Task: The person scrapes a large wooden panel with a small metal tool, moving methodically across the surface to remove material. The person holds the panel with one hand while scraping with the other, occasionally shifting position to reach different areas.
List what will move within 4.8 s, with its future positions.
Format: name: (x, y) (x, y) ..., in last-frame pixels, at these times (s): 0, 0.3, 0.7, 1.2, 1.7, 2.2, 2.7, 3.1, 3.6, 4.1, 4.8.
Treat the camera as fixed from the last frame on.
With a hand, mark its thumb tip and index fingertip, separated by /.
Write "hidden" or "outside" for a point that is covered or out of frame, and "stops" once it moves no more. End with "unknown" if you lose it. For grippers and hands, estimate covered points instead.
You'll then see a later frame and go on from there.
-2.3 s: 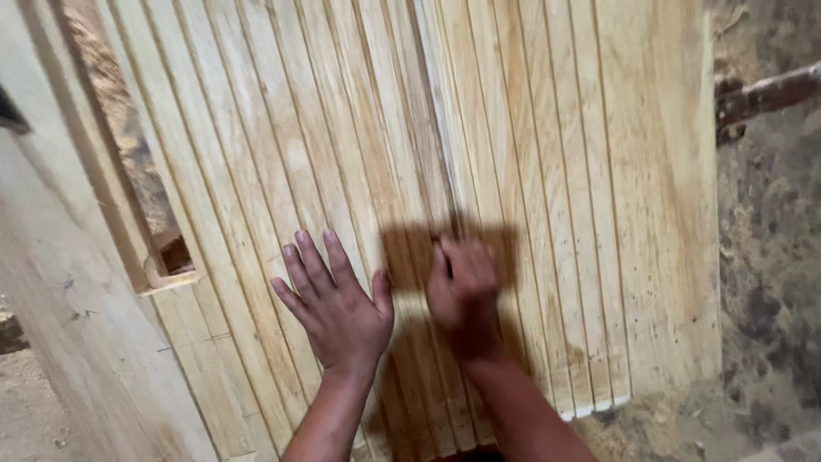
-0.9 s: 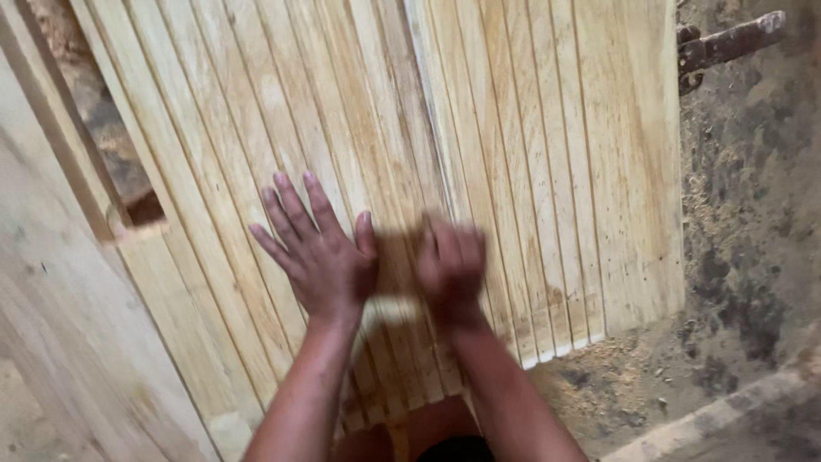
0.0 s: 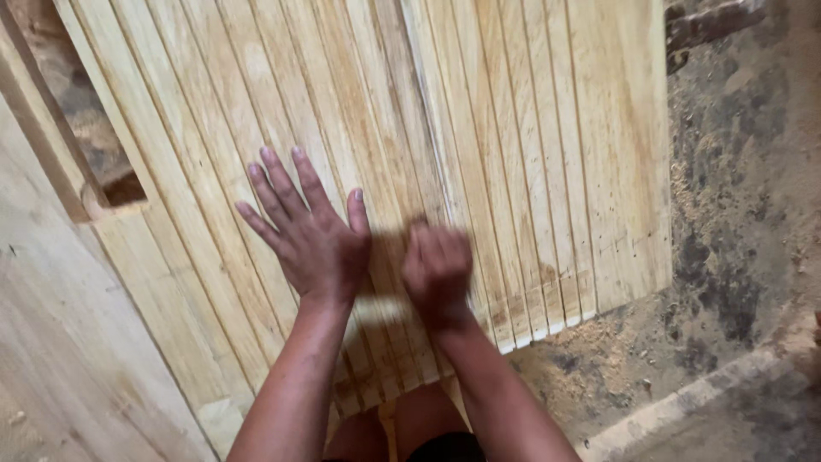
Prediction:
small thin dark scraping tool: (419, 223) (436, 280) (437, 293) (423, 241) (421, 225) (427, 240) (420, 206) (450, 325) (446, 317) (448, 337) (449, 342)
left hand: (355, 193)/(290, 152) (354, 191)/(290, 151) (355, 192)/(292, 153) (355, 191)/(291, 154) (354, 194)/(292, 155) (356, 193)/(293, 154) (353, 197)/(292, 158) (359, 199)/(298, 161) (357, 197)/(296, 163) (360, 199)/(299, 164) (361, 207)/(313, 172)
right hand: (425, 247)/(421, 246) (437, 276)/(438, 275) (433, 288)/(435, 289) (423, 254)/(421, 258) (422, 244)/(422, 247) (429, 251)/(429, 253) (421, 221)/(424, 223) (452, 349)/(458, 331) (450, 345)/(453, 323) (447, 344)/(449, 328) (513, 236)/(541, 207)

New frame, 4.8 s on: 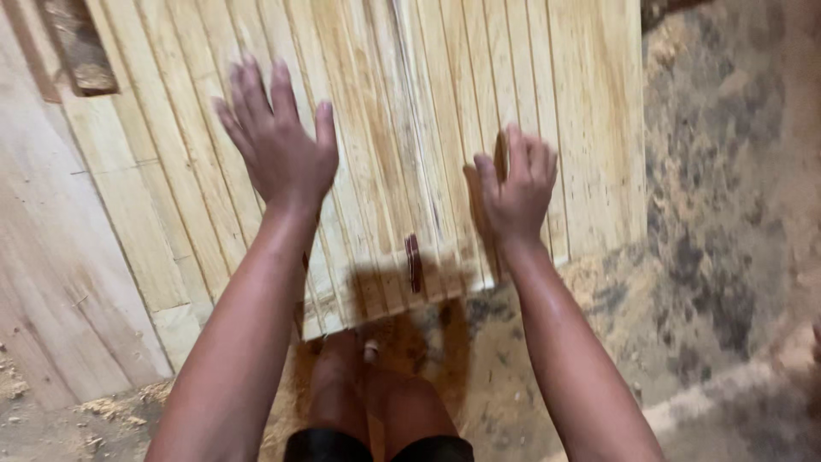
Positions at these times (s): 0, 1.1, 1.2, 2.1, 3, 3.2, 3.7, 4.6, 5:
small thin dark scraping tool: (413, 263) (408, 224) (406, 224) hidden hidden hidden hidden (428, 328) (406, 301)
left hand: (323, 110)/(275, 66) (410, 229)/(406, 233) (409, 232)/(405, 234) (406, 219)/(405, 225) (392, 171)/(389, 171) (386, 152)/(386, 152) (381, 91)/(379, 95) (428, 333)/(423, 331) (407, 307)/(401, 308)
right hand: (478, 150)/(507, 126) (466, 118)/(509, 78) (466, 121)/(509, 80) (465, 120)/(508, 81) (467, 121)/(509, 81) (467, 122)/(511, 81) (465, 119)/(510, 77) (470, 119)/(514, 81) (470, 122)/(514, 84)

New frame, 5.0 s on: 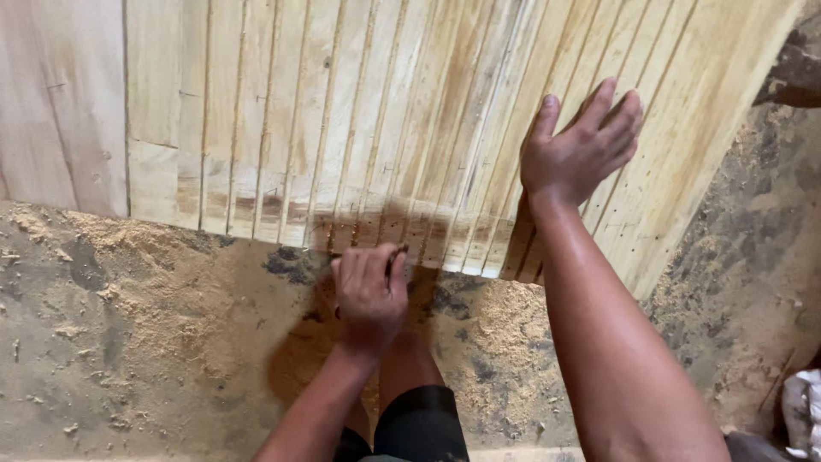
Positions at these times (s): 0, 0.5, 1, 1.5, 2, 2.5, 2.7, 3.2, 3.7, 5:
small thin dark scraping tool: (399, 252) (418, 176) (416, 197) (421, 169) (425, 141) (425, 141) (422, 126) (443, 60) (443, 61) (448, 44)
left hand: (402, 256)/(395, 254) (420, 171)/(417, 176) (428, 192)/(423, 197) (437, 153)/(437, 161) (394, 89)/(334, 20) (377, 81)/(316, 12) (375, 82)/(315, 12) stops
right hand: (555, 100)/(619, 83) (557, 99)/(622, 80) (556, 97)/(622, 79) (570, 97)/(640, 79) (578, 102)/(648, 84) (447, 168)/(476, 144) (426, 139)/(451, 110) (454, 85)/(469, 53) (459, 81)/(470, 47) (463, 52)/(461, 34)

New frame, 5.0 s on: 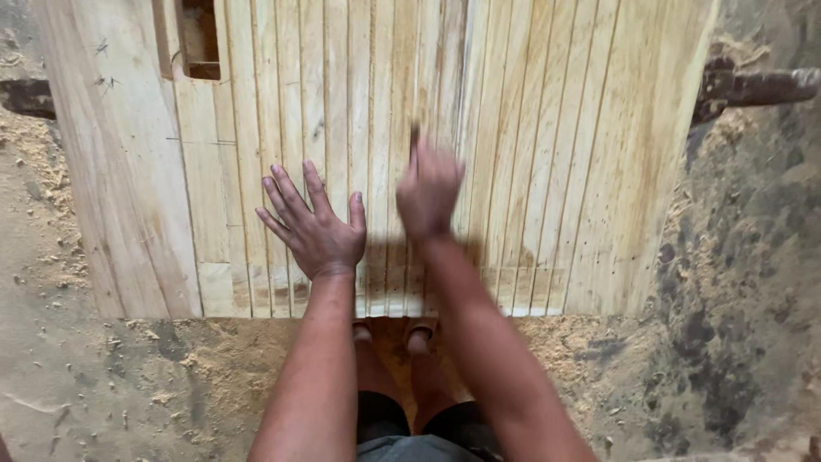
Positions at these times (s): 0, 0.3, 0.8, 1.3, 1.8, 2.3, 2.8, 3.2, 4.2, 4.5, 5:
small thin dark scraping tool: (414, 141) (410, 212) (411, 202) (407, 276) (426, 271) (423, 317) (407, 310) (409, 252) (395, 205) (396, 152) (397, 136)
right hand: (420, 158)/(416, 145) (416, 226)/(416, 203) (415, 218)/(418, 194) (418, 291)/(416, 270) (431, 286)/(434, 270) (427, 336)/(433, 315) (411, 332)/(416, 315) (413, 276)/(418, 258) (389, 225)/(396, 205) (394, 169)/(398, 150) (394, 147)/(397, 121)

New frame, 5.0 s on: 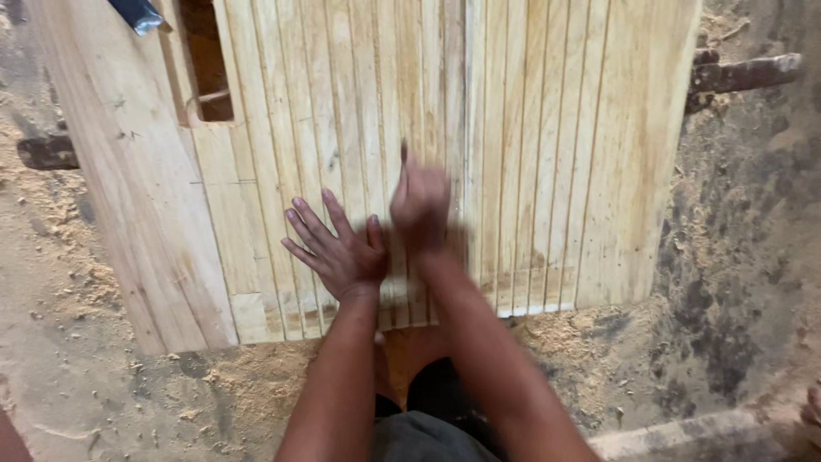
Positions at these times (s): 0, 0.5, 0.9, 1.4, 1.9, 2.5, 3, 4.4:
small thin dark scraping tool: (404, 154) (401, 141) outside (396, 20) (403, 150) (400, 106) (399, 96) (394, 184)
right hand: (406, 170)/(407, 146) (402, 158)/(405, 135) (399, 5)/outside (398, 46)/(401, 20) (406, 164)/(407, 140) (407, 128)/(406, 105) (403, 121)/(403, 99) (393, 199)/(399, 182)

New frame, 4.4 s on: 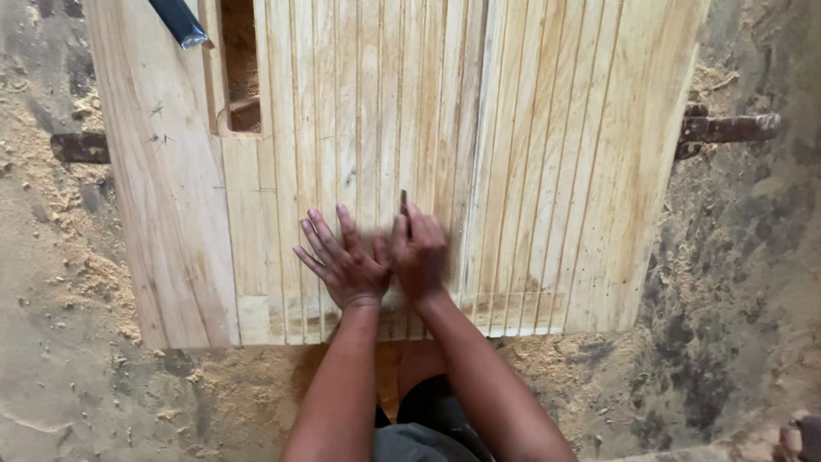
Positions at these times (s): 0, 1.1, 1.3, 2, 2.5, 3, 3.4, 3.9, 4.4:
small thin dark scraping tool: (404, 205) (399, 94) (397, 125) (395, 164) (396, 130) (397, 130) (398, 99) (396, 91) (400, 108)
left hand: (375, 231)/(336, 205) (343, 142)/(305, 97) stops
right hand: (402, 219)/(408, 204) (400, 116)/(403, 101) (400, 141)/(399, 132) (395, 174)/(401, 158) (400, 140)/(403, 125) (402, 138)/(403, 127) (402, 122)/(401, 102) (398, 112)/(397, 98) (405, 119)/(404, 110)

